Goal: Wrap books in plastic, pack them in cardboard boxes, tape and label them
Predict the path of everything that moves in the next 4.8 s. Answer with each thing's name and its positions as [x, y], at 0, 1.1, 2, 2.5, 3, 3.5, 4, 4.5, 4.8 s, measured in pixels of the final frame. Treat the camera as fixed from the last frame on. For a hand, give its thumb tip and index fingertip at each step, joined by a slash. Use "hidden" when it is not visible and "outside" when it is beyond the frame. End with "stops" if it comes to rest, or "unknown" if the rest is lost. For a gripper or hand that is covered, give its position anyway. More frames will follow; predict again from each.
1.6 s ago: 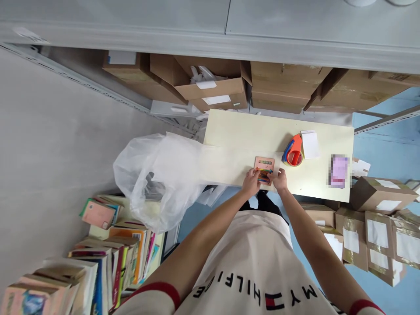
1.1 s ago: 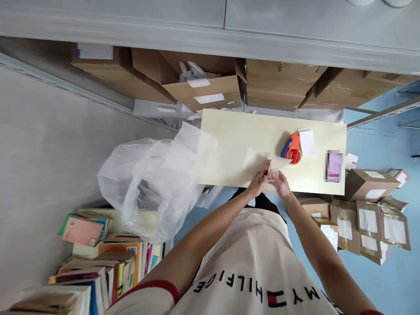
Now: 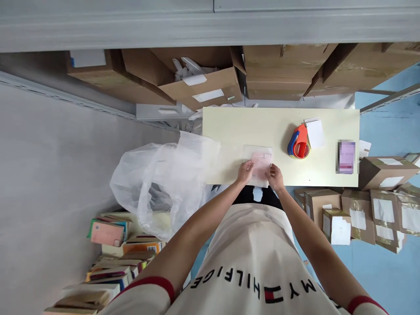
small pink book: [261, 165] [259, 165] [257, 165] [268, 160] [249, 160] [237, 147] [218, 127] stops
translucent plastic wrapping sheet: [224, 161] [233, 165] [245, 167] [267, 161] [249, 160] [237, 147] [218, 127] stops
left hand: [253, 163]/[253, 162] [252, 166]/[252, 165] [243, 165]/[251, 169] unknown
right hand: [267, 172]/[270, 164] [265, 171]/[269, 163] [259, 174]/[265, 165] [271, 168]/[274, 161] [252, 173]/[256, 163] [242, 165]/[244, 156] [224, 147]/[226, 136] [229, 159]/[230, 148] [248, 181]/[248, 173]

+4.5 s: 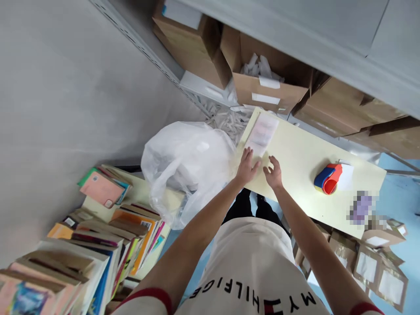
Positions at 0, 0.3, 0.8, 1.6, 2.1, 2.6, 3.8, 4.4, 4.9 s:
small cardboard box with white labels: hidden hidden outside outside outside outside [306, 221] [297, 187] [298, 190]
left hand: [260, 162]/[256, 149] [253, 198]/[251, 186] [232, 239]/[231, 225] unknown
right hand: [265, 167]/[268, 157] [279, 197]/[279, 188] [251, 228]/[249, 221] outside outside outside [332, 208]/[326, 193] [312, 187]/[319, 183] [303, 188]/[314, 181]

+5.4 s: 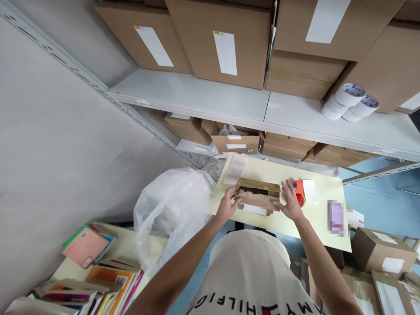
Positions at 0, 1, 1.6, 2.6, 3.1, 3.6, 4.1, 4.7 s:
small cardboard box with white labels: [257, 197] [263, 200] [266, 207] [262, 211] [260, 207] [262, 206] [266, 204] [262, 199]
orange and blue tape dispenser: [299, 192] [297, 192] [292, 192] [279, 203] [285, 207] [287, 206] [290, 205] [301, 205]
left hand: [240, 197]/[236, 187] [255, 204]/[257, 190] [260, 214]/[261, 200] [267, 199]/[263, 197] [242, 197]/[236, 196] [250, 199]/[246, 189] [259, 213]/[265, 189] [282, 216]/[286, 195]
right hand: [274, 201]/[279, 186] [288, 197]/[296, 190] [306, 192]/[299, 191] [290, 196]/[289, 202] [294, 200]/[294, 204] [295, 200]/[295, 205] [296, 205]/[303, 211] [304, 205]/[311, 211]

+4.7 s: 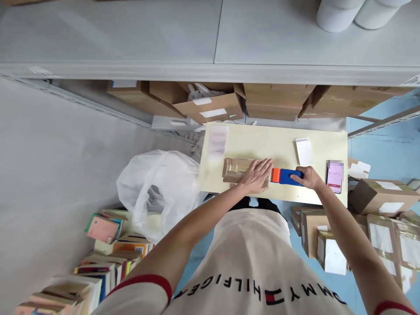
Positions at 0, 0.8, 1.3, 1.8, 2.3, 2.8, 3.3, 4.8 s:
small cardboard box with white labels: [245, 172] [244, 174] [245, 175] [247, 176] [247, 171] [250, 167] [250, 168] [260, 168]
orange and blue tape dispenser: [287, 177] [296, 171] [296, 177] stops
left hand: [269, 187]/[273, 165] [261, 183]/[261, 162] unknown
right hand: [292, 175]/[301, 179] [295, 178]/[295, 178] [263, 186]/[269, 168] unknown

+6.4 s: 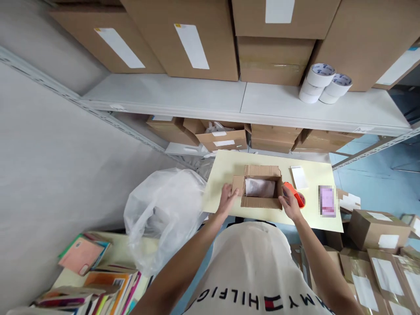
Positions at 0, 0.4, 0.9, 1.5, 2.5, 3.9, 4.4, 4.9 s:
small cardboard box with white labels: [261, 187] [261, 185] [258, 189] [258, 186] [257, 196] stops
orange and blue tape dispenser: [295, 195] [295, 195] [295, 195] [292, 194] [264, 187] [274, 194] [274, 194] [288, 193]
left hand: [240, 189]/[233, 178] [245, 200]/[247, 193] [239, 190]/[236, 176] [254, 197]/[254, 180] [250, 181]/[253, 183] [238, 185]/[238, 188] [247, 197]/[237, 178] [247, 205]/[253, 181]

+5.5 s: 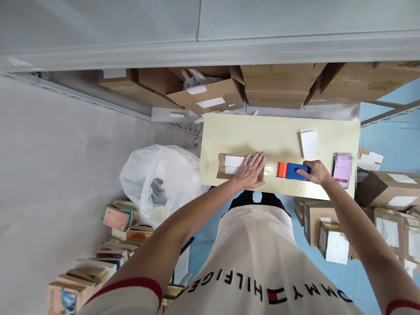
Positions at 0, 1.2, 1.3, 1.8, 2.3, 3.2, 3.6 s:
small cardboard box with white labels: [240, 167] [245, 165] [243, 165] [244, 157] [244, 156] [235, 160] [235, 160]
orange and blue tape dispenser: [293, 171] [293, 177] [293, 177] [293, 177] [293, 177] [294, 178] [278, 191]
right hand: [292, 170]/[303, 174] [255, 185]/[267, 162] [252, 181]/[263, 160] [254, 170]/[263, 159] unknown

